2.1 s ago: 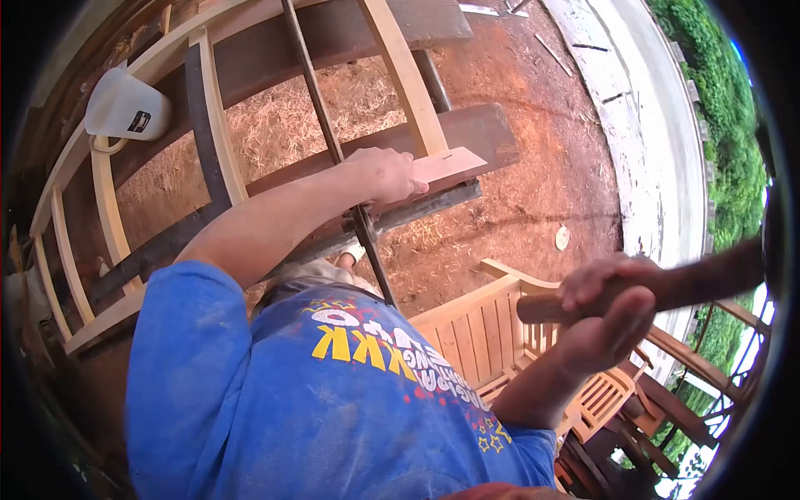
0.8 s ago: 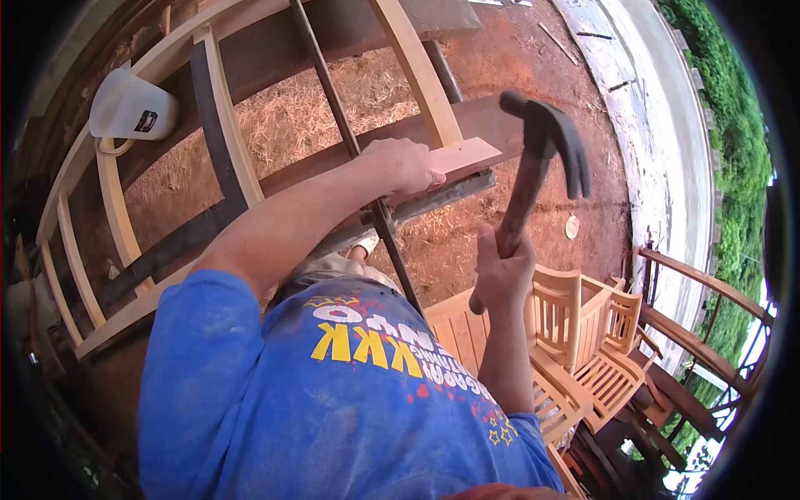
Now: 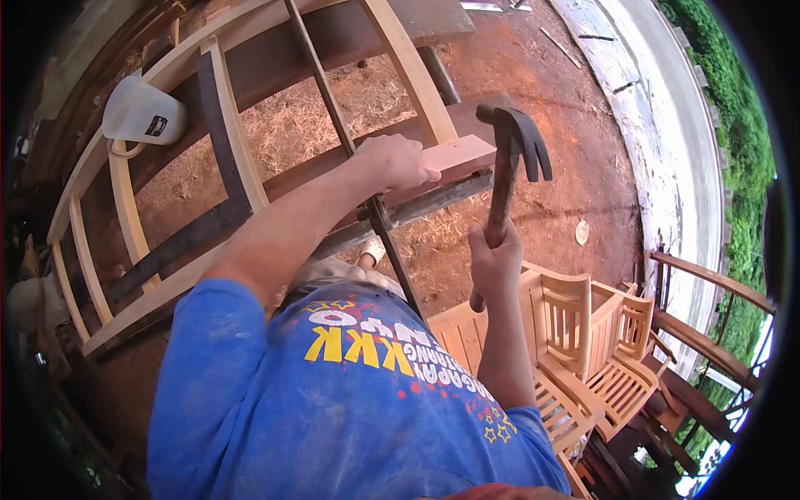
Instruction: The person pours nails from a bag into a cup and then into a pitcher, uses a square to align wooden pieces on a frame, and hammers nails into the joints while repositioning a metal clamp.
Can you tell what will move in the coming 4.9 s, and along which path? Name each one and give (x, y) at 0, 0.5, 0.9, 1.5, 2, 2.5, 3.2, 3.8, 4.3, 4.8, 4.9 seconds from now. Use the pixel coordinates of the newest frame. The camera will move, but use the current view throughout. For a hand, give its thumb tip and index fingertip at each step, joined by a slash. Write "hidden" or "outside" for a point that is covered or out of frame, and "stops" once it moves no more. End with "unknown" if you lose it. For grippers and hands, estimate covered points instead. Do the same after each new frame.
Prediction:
claw hammer with wooden handle: (502, 187) (487, 200) (473, 212) (163, 169) (103, 288) (144, 313) (138, 305) (143, 307) (140, 306) stops
left hand: (435, 176)/(409, 160) (389, 174)/(392, 161) (91, 136)/(93, 128) (147, 172)/(158, 155) (95, 274)/(93, 279) (134, 297)/(132, 300) (132, 290)/(130, 293) stops
right hand: (473, 228)/(480, 234) (471, 235)/(479, 238) (448, 235)/(455, 240) (172, 229)/(204, 190) (240, 44)/(203, 50) (234, 35)/(209, 44) (217, 63)/(215, 53) (264, 85)/(267, 71) (274, 119)/(261, 119) (189, 97)/(185, 84) (224, 99)/(224, 84)

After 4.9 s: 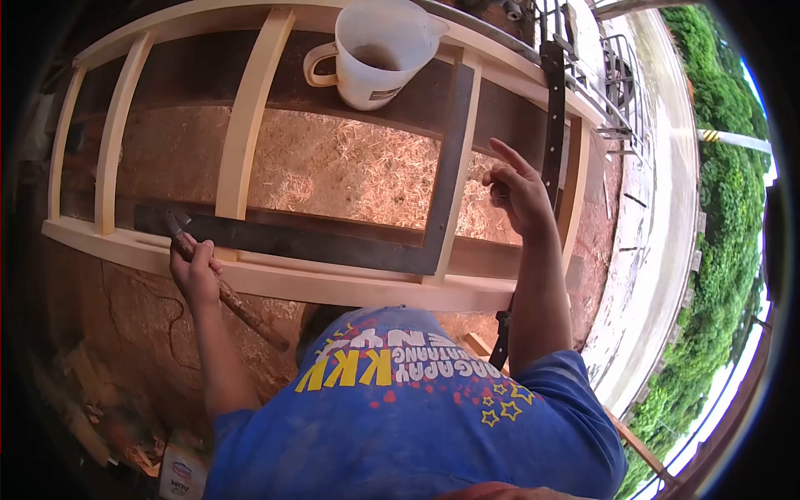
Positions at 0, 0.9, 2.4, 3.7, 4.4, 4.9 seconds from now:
claw hammer with wooden handle: (210, 269) (209, 279) (216, 278) (494, 259) (496, 261) (504, 262)
left hand: (205, 239)/(196, 242) (203, 239)/(193, 239) (207, 246)/(195, 249) (394, 81)/(390, 71) (354, 45)/(353, 39) (393, 40)/(395, 41)
right hand: (499, 170)/(494, 143) (518, 176)/(517, 178) (490, 176)/(485, 172) (474, 289)/(477, 290) (479, 291)/(482, 293) (486, 297)/(487, 295)

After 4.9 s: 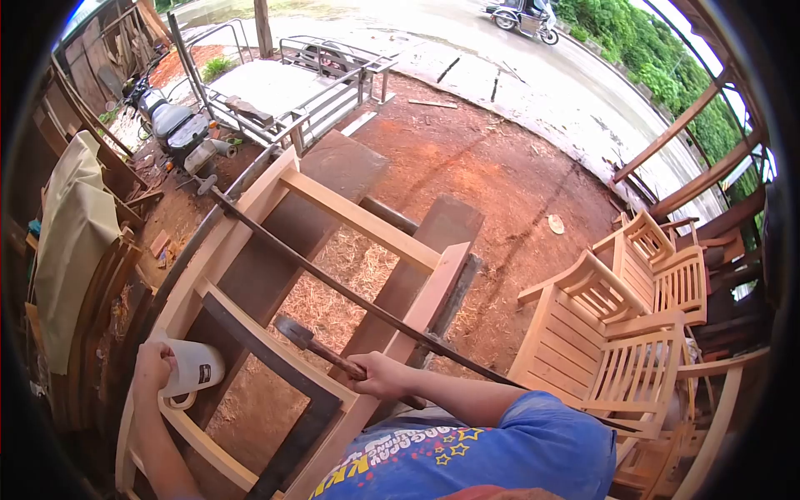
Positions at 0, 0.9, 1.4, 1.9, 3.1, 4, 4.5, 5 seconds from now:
claw hammer with wooden handle: (331, 357) (344, 342) (348, 344) (345, 337) (340, 332) (283, 310) (241, 291) (198, 280)
small metal nail: hidden hidden hidden hidden (218, 327) (184, 283) stops
left hand: (167, 361)/(169, 357) (344, 369)/(343, 365) (308, 368)/(294, 345) (315, 382)/(311, 361) (216, 324)/(217, 313) (185, 277)/(186, 278) stops
right hand: (354, 387)/(357, 382) (350, 380)/(357, 371) (350, 383)/(352, 370) (348, 380)/(350, 368) (350, 377)/(351, 368) (295, 358)/(300, 350) (247, 316)/(258, 311) (200, 296)/(211, 288)

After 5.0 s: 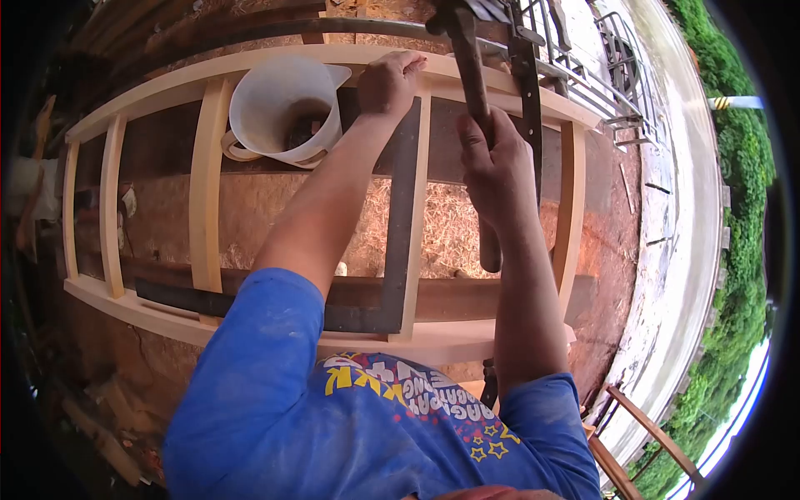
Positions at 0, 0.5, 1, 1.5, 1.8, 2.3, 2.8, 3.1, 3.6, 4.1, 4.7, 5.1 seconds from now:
claw hammer with wooden handle: (478, 106) (555, 82) (551, 91) (472, 102) (503, 85) (462, 125) (454, 376) (450, 396) (443, 422) (444, 409) (443, 375) (481, 334)
short dark nail punch: hidden hidden hidden hidden hidden hidden (406, 228) (381, 298) (392, 367) (327, 289) (415, 190) (454, 147)
left hand: (423, 61)/(419, 56) (422, 90)/(389, 65) (430, 140)/(386, 116) (432, 143)/(389, 119) (431, 142)/(388, 119) (431, 144)/(391, 117) (393, 243)/(411, 219) (379, 339)/(397, 315) (410, 424)/(413, 401) (339, 340)/(342, 317) (459, 143)/(469, 130) (293, 49)/(292, 39)
right hand: (463, 122)/(471, 126) (508, 108)/(505, 124) (490, 119)/(487, 115) (454, 119)/(461, 126) (468, 104)/(469, 117) (445, 135)/(448, 152) (432, 395)/(433, 399) (425, 413)/(427, 413) (428, 437)/(429, 437) (427, 425)/(429, 425) (426, 392)/(430, 390) (460, 358)/(463, 357)

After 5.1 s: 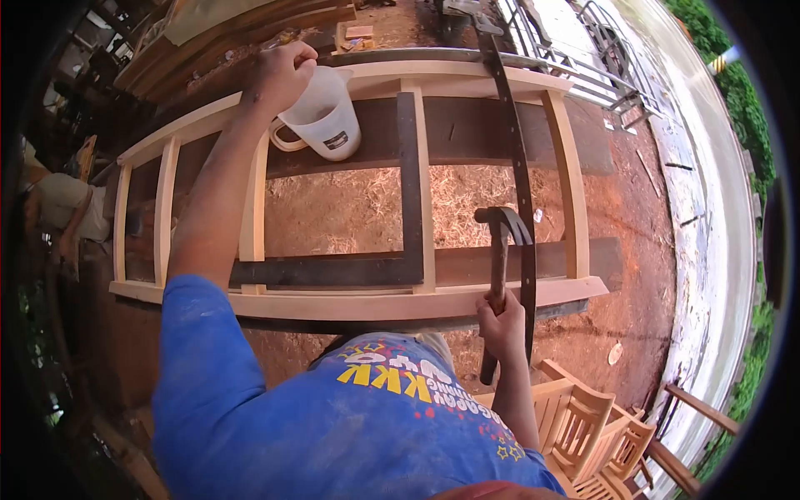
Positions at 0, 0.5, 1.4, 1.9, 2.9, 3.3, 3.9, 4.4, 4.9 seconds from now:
claw hammer with wooden handle: (499, 275) (484, 264) (489, 268) (492, 267) (484, 341) (490, 377) (490, 387) (497, 393) (497, 391)
translucent plastic pitcher: (322, 115) (332, 130) (332, 122) stops
small metal nail: hidden hidden hidden hidden (356, 233) (419, 294) stops
left hand: (314, 60)/(312, 56) (316, 166)/(321, 163) (347, 124)/(346, 121) (328, 102)/(319, 99) (369, 222)/(386, 210) (425, 298)/(424, 291) (425, 304)/(425, 298) (425, 303)/(425, 296) (423, 297)/(422, 290)
right hand: (482, 301)/(487, 303) (472, 292)/(477, 298) (478, 295)/(483, 297) (480, 291)/(483, 296) (453, 370)/(458, 365) (467, 402)/(471, 400) (469, 409)/(472, 409) (476, 413)/(480, 409) (475, 413)/(478, 409)

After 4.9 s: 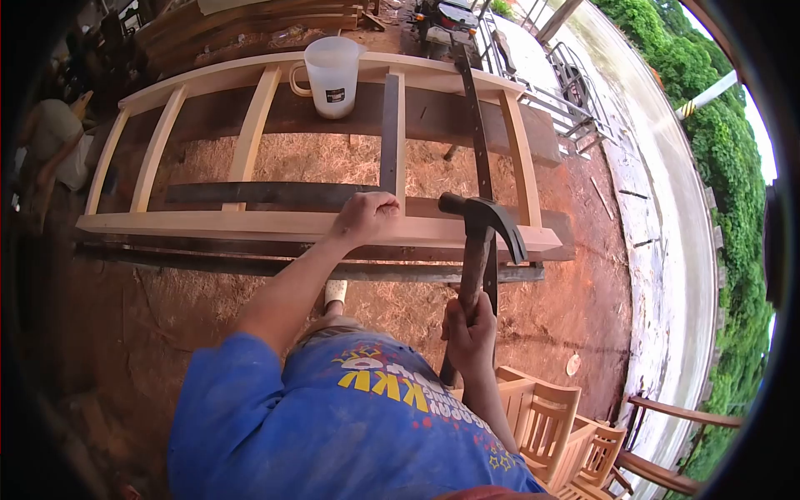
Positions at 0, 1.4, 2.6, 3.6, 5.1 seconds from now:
claw hammer with wooden handle: (471, 275) (462, 268) (436, 253) (431, 261) (426, 254)
left hand: (396, 208)/(394, 203) (396, 213)/(397, 208) (392, 213)/(396, 210) (366, 195)/(362, 185) (365, 192)/(363, 180)
right hand: (452, 301)/(454, 303) (443, 300)/(448, 298) (430, 271)/(439, 276) (428, 279)/(440, 286) (412, 273)/(425, 279)

